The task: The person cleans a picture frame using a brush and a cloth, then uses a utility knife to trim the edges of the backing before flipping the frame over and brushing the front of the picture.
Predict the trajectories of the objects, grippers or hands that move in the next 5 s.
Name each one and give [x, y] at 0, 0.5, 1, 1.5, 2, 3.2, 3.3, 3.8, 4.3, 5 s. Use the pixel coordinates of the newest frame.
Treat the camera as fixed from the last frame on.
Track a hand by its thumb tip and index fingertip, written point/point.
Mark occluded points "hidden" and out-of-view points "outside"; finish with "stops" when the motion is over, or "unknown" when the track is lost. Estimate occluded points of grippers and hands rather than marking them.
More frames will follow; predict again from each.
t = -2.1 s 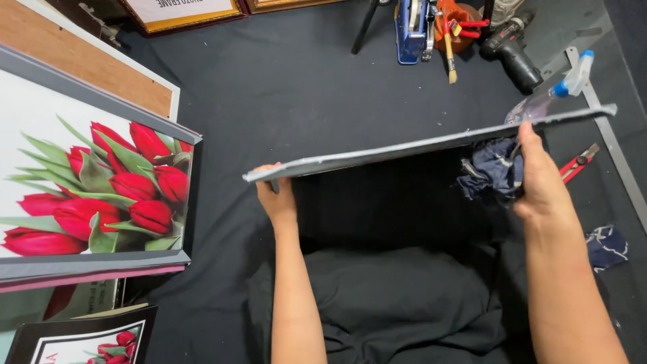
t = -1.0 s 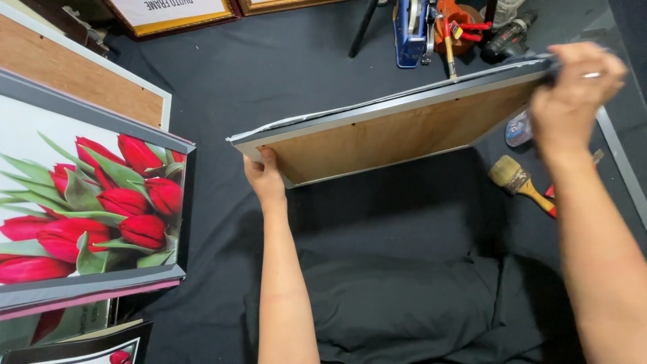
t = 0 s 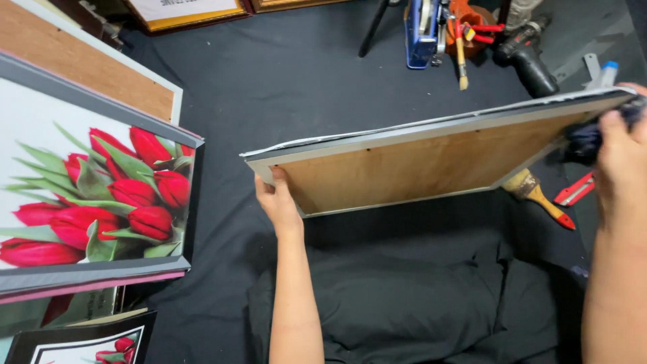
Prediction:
white picture frame with plywood backing: [420, 162] [422, 167] [411, 146] [394, 167] [389, 172] [393, 168] stops
crumpled dark blue cloth: [591, 139] [533, 179] [512, 175] [490, 195] [475, 188] [532, 223] stops
wide paintbrush with red-tipped handle: [538, 195] [538, 195] [538, 195] [538, 195] [538, 195] [538, 195] [538, 195] [532, 179] [447, 175] [307, 213]
left hand: [275, 168]/[269, 159] [281, 179]/[281, 170] [300, 180]/[293, 179] [302, 177]/[294, 174] [304, 186]/[292, 183] [324, 200]/[282, 185] [324, 201]/[282, 186] [305, 196]/[283, 190] [301, 197]/[267, 199] [284, 194]/[269, 198]
right hand: [604, 115]/[620, 90] [590, 145]/[546, 127] [533, 132]/[528, 139] [497, 164]/[507, 173] [481, 167]/[492, 171] [569, 139]/[582, 131] [558, 164]/[550, 156] [542, 201]/[556, 196] [454, 183]/[457, 175] [313, 219]/[313, 213]

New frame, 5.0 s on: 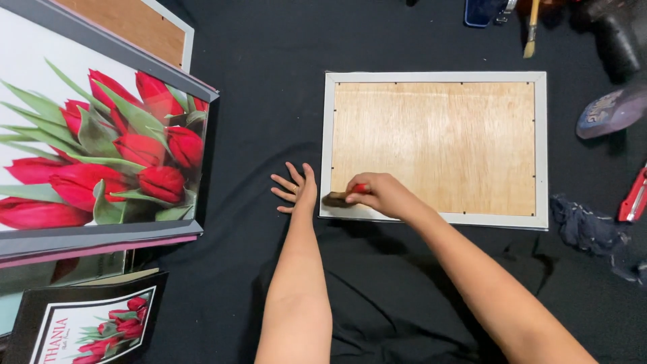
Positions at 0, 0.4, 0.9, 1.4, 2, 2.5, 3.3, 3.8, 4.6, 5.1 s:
wide paintbrush with red-tipped handle: [346, 196] [408, 187] [439, 193] [481, 201] [565, 208] [555, 211] [559, 124] [569, 67] [395, 77] [352, 61]
left hand: [307, 163]/[288, 166] [310, 162]/[287, 165] [338, 174]/[287, 165] [342, 183]/[288, 165] [342, 182]/[286, 165] [342, 182]/[286, 165] [342, 180]/[287, 164] stops
right hand: [345, 200]/[345, 192] [406, 190]/[406, 182] [431, 191]/[434, 185] [474, 201]/[473, 197] [551, 199]/[557, 197] [547, 201]/[544, 201] [556, 104]/[565, 118] [568, 75]/[574, 69] [398, 88]/[399, 79] [373, 50]/[372, 58]

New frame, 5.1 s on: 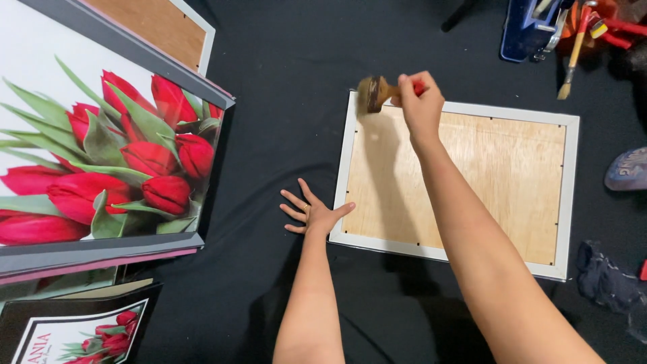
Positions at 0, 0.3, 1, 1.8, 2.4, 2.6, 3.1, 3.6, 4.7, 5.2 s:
wide paintbrush with red-tipped handle: [386, 92] [385, 104] [384, 160] [373, 205] [385, 112] [384, 84] [470, 124] [588, 141] [603, 269] [361, 242]
left hand: [356, 204]/[298, 181] [329, 186]/[300, 182] [322, 182]/[299, 181] [323, 182]/[299, 181] [328, 182]/[300, 182] [331, 183]/[299, 181] [332, 185]/[298, 182] [335, 184]/[297, 181] [336, 187]/[296, 182] [323, 181]/[294, 180]
right hand: [405, 78]/[403, 86] [398, 99]/[396, 104] [397, 148]/[395, 156] [386, 197]/[386, 205] [395, 92]/[395, 102] [389, 79]/[392, 77] [476, 139]/[480, 125] [602, 131]/[604, 134] [638, 262]/[635, 272] [359, 244]/[364, 246]

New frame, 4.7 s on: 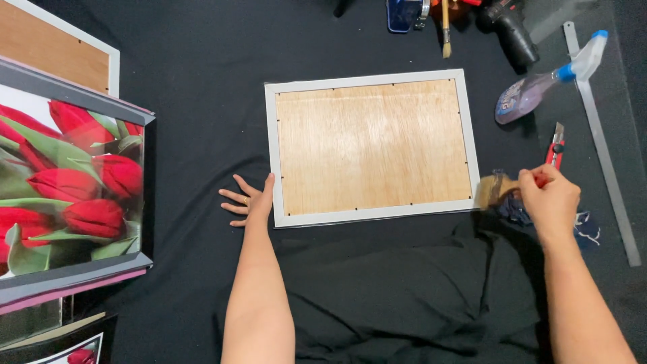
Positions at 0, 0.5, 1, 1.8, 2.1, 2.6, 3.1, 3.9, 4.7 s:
wide paintbrush with red-tipped handle: [505, 187] [298, 214] [452, 187] [329, 154] [488, 134] [287, 113] [430, 87] [285, 90] [291, 165]
left hand: [272, 173]/[234, 178] [262, 173]/[235, 179] [264, 171]/[237, 178] [256, 174]/[236, 179] [266, 171]/[236, 178] [269, 172]/[237, 178] [269, 172]/[236, 177] [259, 172]/[237, 178] [256, 170]/[238, 176]
right hand: [526, 172]/[528, 182] [297, 216]/[302, 217] [466, 174]/[469, 177] [338, 145]/[339, 146] [499, 116]/[505, 120] [289, 103]/[295, 108] [443, 64]/[449, 68] [282, 84]/[291, 85] [292, 168]/[297, 166]

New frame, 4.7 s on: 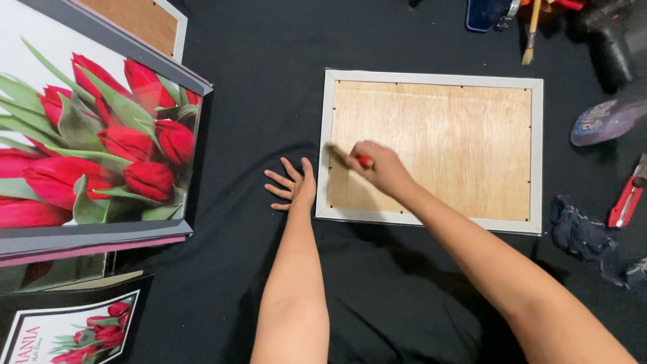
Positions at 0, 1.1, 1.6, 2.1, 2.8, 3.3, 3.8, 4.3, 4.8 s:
wide paintbrush with red-tipped handle: [347, 158] [358, 58] [569, 92] [476, 96] [348, 103] [550, 153] [333, 170] [589, 195] [353, 211]
left hand: [305, 157]/[284, 161] [306, 155]/[283, 159] [310, 154]/[281, 158] [310, 154]/[281, 159] [309, 159]/[283, 162] [310, 158]/[281, 160] [274, 188]/[286, 184] [278, 177]/[288, 172] [279, 179]/[289, 175]
right hand: [348, 161]/[353, 160] [365, 36]/[376, 49] [585, 66]/[590, 73] [570, 67]/[573, 70] [361, 83]/[363, 90] [565, 134]/[567, 143] [339, 160]/[340, 164] [585, 186]/[594, 191] [352, 205]/[359, 206]

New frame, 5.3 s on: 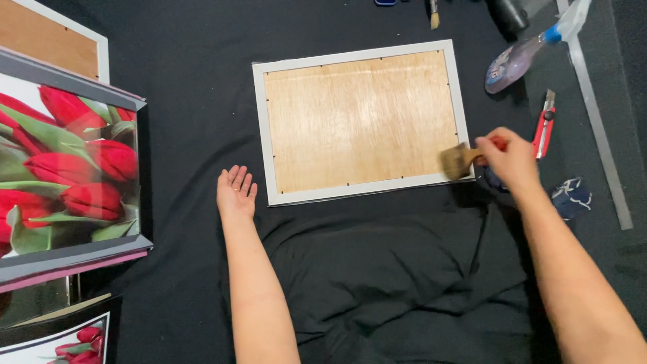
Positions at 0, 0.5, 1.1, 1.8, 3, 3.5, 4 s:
crumpled dark blue cloth: [492, 179] [492, 179] [516, 161] [458, 135] [454, 98] [453, 93] [458, 124]
wide paintbrush with red-tipped handle: [469, 157] [490, 123] [498, 113] stops
left hand: [224, 173]/[238, 166] [226, 174]/[237, 172] [245, 163]/[244, 165] [277, 150]/[256, 138] stops
right hand: [480, 140]/[483, 146] [490, 170]/[486, 145] [532, 149]/[535, 148] [460, 153]/[459, 141] [457, 92]/[456, 84] [458, 83]/[455, 76] [463, 118]/[461, 111]

